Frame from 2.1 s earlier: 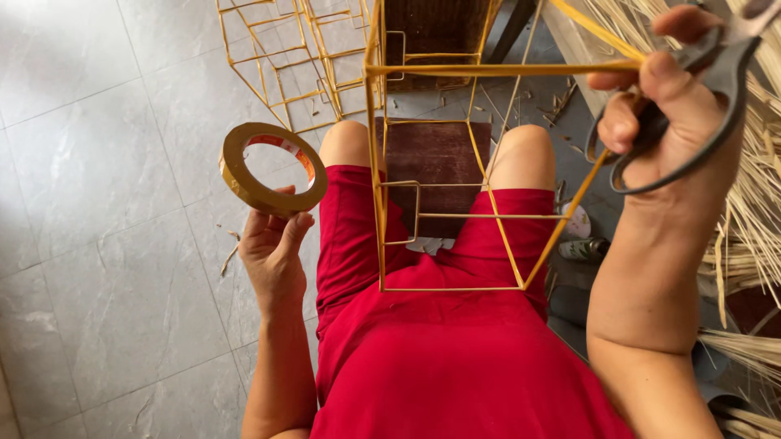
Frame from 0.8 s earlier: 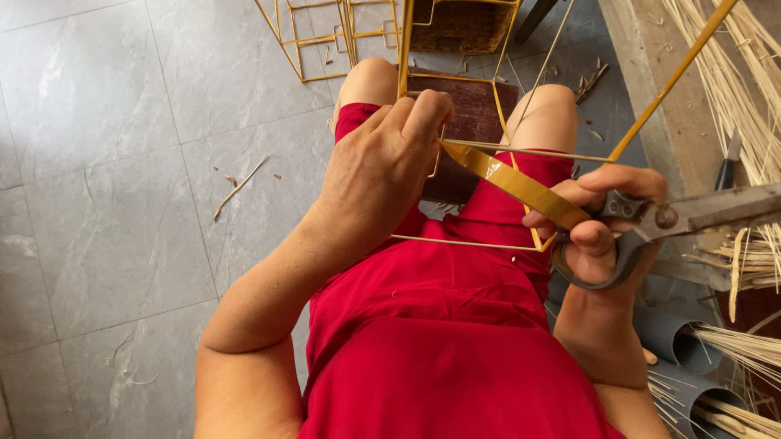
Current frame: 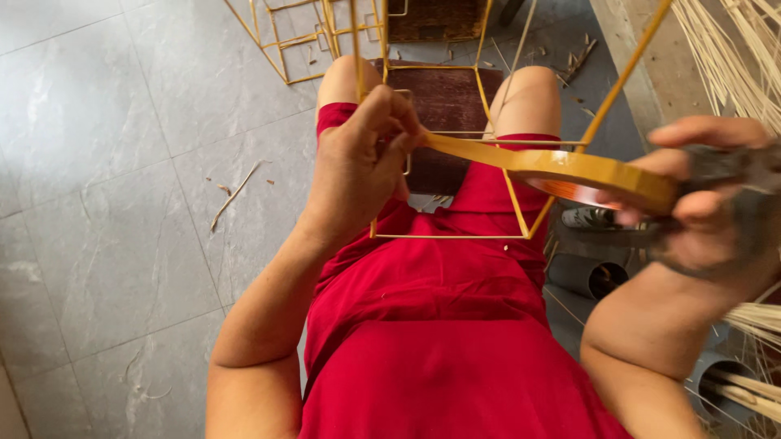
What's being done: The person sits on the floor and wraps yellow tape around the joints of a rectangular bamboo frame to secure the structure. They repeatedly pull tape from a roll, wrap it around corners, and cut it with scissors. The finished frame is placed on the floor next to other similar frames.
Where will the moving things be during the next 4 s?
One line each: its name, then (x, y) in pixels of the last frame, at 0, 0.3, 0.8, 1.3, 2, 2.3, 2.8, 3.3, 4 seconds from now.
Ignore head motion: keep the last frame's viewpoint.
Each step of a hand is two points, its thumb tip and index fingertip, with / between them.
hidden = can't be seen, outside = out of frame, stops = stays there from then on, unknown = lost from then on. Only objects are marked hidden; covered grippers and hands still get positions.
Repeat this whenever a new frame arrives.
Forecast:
yellow tape roll: (592, 182) (659, 173) (612, 152) (613, 144) (612, 138) (609, 135) (632, 142) (621, 148) hidden
black-handled scissors: (732, 195) (779, 203) (718, 165) (675, 198) (646, 207) (646, 193) (648, 197) (643, 199) (716, 170)
yellow taped rectangular frame: (482, 104) (483, 100) (487, 100) (511, 77) (471, 87) (484, 73) (489, 69) (489, 79) (474, 88)
left hand: (417, 134)/(410, 129) (416, 135)/(410, 133) (426, 133)/(424, 129) (429, 140)/(435, 122) (458, 164)/(463, 130) (509, 140)/(535, 109) (594, 146)/(588, 129) (585, 148)/(585, 135) (623, 158)/(632, 137)
right hand: (689, 200)/(680, 151) (693, 192)/(732, 166) (645, 172)/(671, 139) (656, 170)/(657, 153) (645, 138)/(641, 130) (645, 137)/(639, 128) (647, 142)/(639, 134) (649, 155)/(637, 149) (637, 174)/(688, 147)

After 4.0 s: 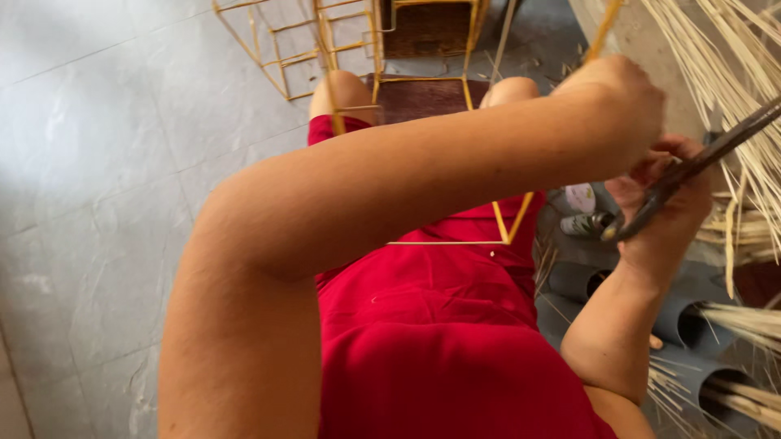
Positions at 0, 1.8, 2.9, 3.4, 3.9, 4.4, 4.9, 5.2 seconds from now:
yellow tape roll: hidden hidden (245, 149) (428, 295) (457, 224) (472, 202) (655, 221) (651, 177)
black-handled scissors: (689, 171) (616, 175) (636, 78) (590, 252) (604, 248) (616, 221) (772, 255) (774, 224)
yellow taped rectangular frame: (451, 98) (454, 109) (452, 79) (459, 89) (459, 89) (463, 88) (453, 89) (456, 87)
left hand: (601, 162)/(610, 141) (478, 25)/outside (262, 224)/(245, 191) (335, 337)/(360, 313) (331, 180)/(315, 138) (359, 173)/(356, 129) (350, 172)/(349, 126) (352, 177)/(351, 138)
right hand: (612, 176)/(662, 149) (556, 157)/(580, 151) (578, 99)/(583, 68) (542, 274)/(547, 207) (562, 270)/(555, 215) (580, 237)/(585, 177) (720, 259)/(737, 186) (691, 213)/(733, 162)

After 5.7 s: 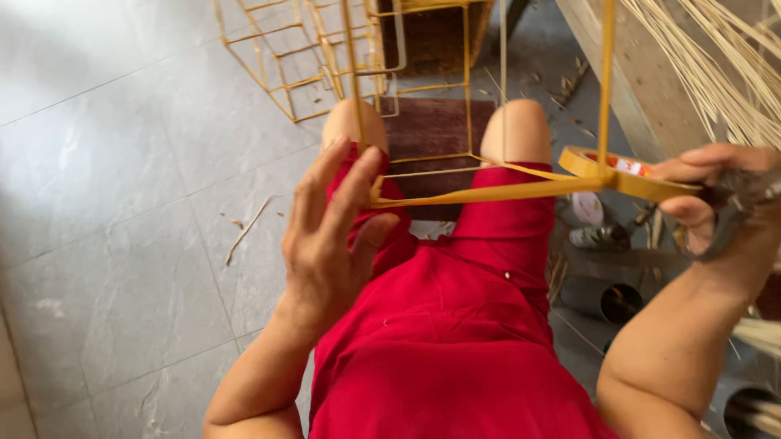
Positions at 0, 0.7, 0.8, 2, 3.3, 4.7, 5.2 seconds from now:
yellow tape roll: (622, 174) (613, 167) (614, 168) (644, 175) hidden (330, 103) (359, 84)
black-handled scissors: (738, 201) (706, 187) (709, 190) (745, 253) (665, 205) outside outside
yellow taped rectangular frame: (470, 104) (476, 83) (476, 84) (436, 80) (457, 102) (475, 17) outside
left hand: (381, 210)/(370, 168) (505, 220)/(528, 168) (543, 211)/(550, 166) (572, 175)/(603, 149) (424, 5)/outside (355, 120)/(345, 112) (378, 111)/(369, 99)
right hand: (669, 199)/(703, 170) (655, 184)/(678, 164) (656, 186)/(680, 166) (634, 270)/(673, 233) (586, 187)/(616, 185) outside outside

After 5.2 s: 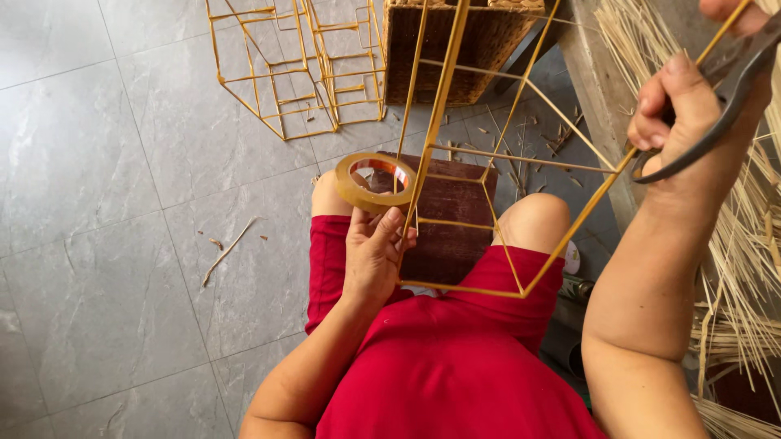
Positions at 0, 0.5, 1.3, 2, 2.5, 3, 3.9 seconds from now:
yellow tape roll: (376, 180) (368, 169) (416, 203) (476, 92) (478, 88) (648, 97) (582, 126)
black-handled scissors: (730, 98) (623, 44) (605, 177) (596, 65) (591, 54) (751, 109) (666, 106)
yellow taped rectangular frame: (512, 146) (488, 129) (489, 124) (489, 124) (483, 122) (484, 121) (500, 109)
left hand: (393, 213)/(384, 193) (388, 197)/(379, 176) (400, 281)/(413, 242) (394, 66)/(397, 33) (408, 76)/(407, 54) (406, 74)/(393, 62) (433, 78)/(457, 59)
right hand: (660, 67)/(702, 23) (598, 21)/outside (557, 203)/(564, 140) (539, 92)/(532, 69) (542, 75)/(535, 54) (689, 64)/(695, 39) (621, 111)/(626, 99)

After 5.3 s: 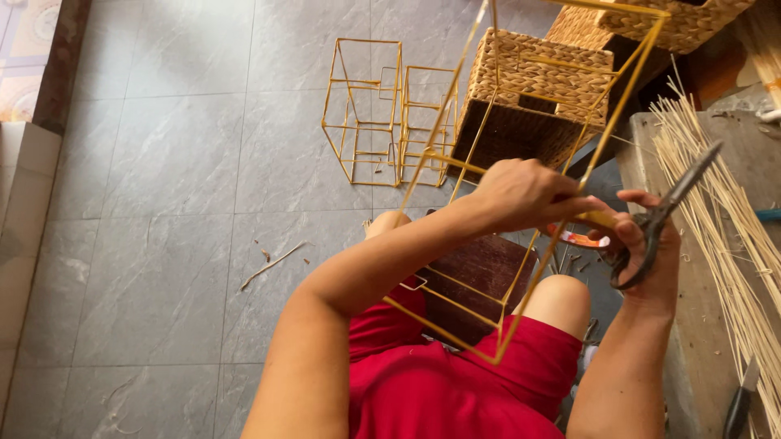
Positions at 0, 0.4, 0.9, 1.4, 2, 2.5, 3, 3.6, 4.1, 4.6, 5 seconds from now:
yellow tape roll: (586, 229) (528, 246) (503, 238) (438, 232) (681, 272) (632, 265) (598, 257) (574, 267) (565, 272) (566, 276) (566, 285)
black-handled scissors: (661, 213) (582, 216) (551, 262) (480, 219) (765, 301) (702, 273) (660, 264) (633, 274) (620, 271) (624, 275) (626, 279)
yellow taped rectangular frame: (512, 183) (479, 195) (546, 217) (508, 233) (481, 232) (487, 229) (479, 232) (498, 217) (505, 217) stops
left hand: (589, 209)/(562, 209) (504, 246)/(474, 250) (456, 216)/(461, 216) (399, 212)/(405, 214) (387, 206)/(391, 209) (389, 201)/(388, 210) (392, 206)/(387, 195) (405, 213)/(405, 211) (451, 212)/(458, 190) (513, 235)/(510, 218) (581, 246)/(581, 238)
right hand: (623, 223)/(627, 198) (543, 246)/(546, 197) (510, 246)/(546, 224) (445, 243)/(468, 211) (686, 271)/(728, 241) (649, 269)/(685, 262) (618, 256)/(643, 250) (601, 259)/(619, 259) (592, 257)/(608, 255) (593, 263)/(608, 259) (599, 267)/(610, 261)

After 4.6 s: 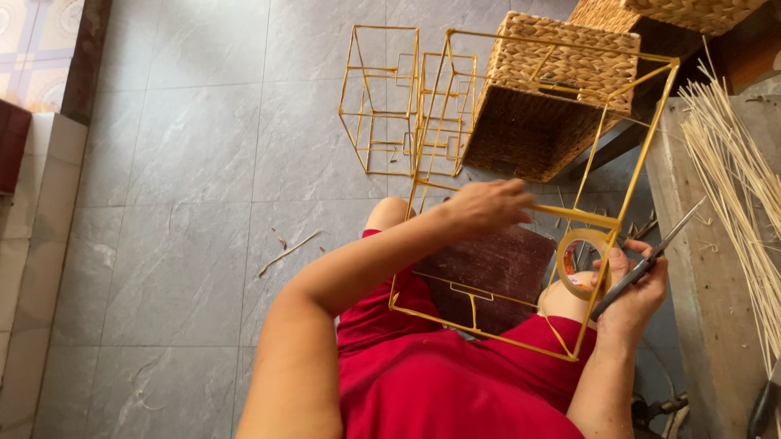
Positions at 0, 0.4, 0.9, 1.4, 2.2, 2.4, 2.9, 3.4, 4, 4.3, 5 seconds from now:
yellow tape roll: (586, 263) (586, 272) (650, 275) (614, 287) (503, 244) (511, 253) (502, 263) (503, 259) (502, 256) (500, 258) (529, 270)
black-handled scissors: (647, 262) (649, 267) (716, 274) (697, 279) (544, 246) (559, 263) (547, 275) (544, 267) (544, 266) (543, 265) (572, 270)
yellow taped rectangular frame: (527, 201) (528, 199) (538, 212) (575, 213) (551, 208) (555, 213) (548, 218) (548, 213) (545, 213) (545, 214) (542, 218)
left hand: (532, 221)/(529, 205) (601, 234)/(602, 226) (633, 283)/(617, 270) (574, 299)/(576, 290) (462, 227)/(464, 216) (473, 230)/(473, 227) (463, 250)/(459, 240) (465, 239)/(457, 233) stops
right hand: (614, 250)/(631, 246) (621, 255)/(633, 248) (667, 279)/(681, 266) (634, 297)/(661, 256) (499, 254)/(540, 232) (510, 264)/(549, 247) (501, 281)/(537, 258) (501, 273)/(536, 252) (500, 272)/(535, 248) (499, 273)/(534, 250) (519, 277)/(548, 249)

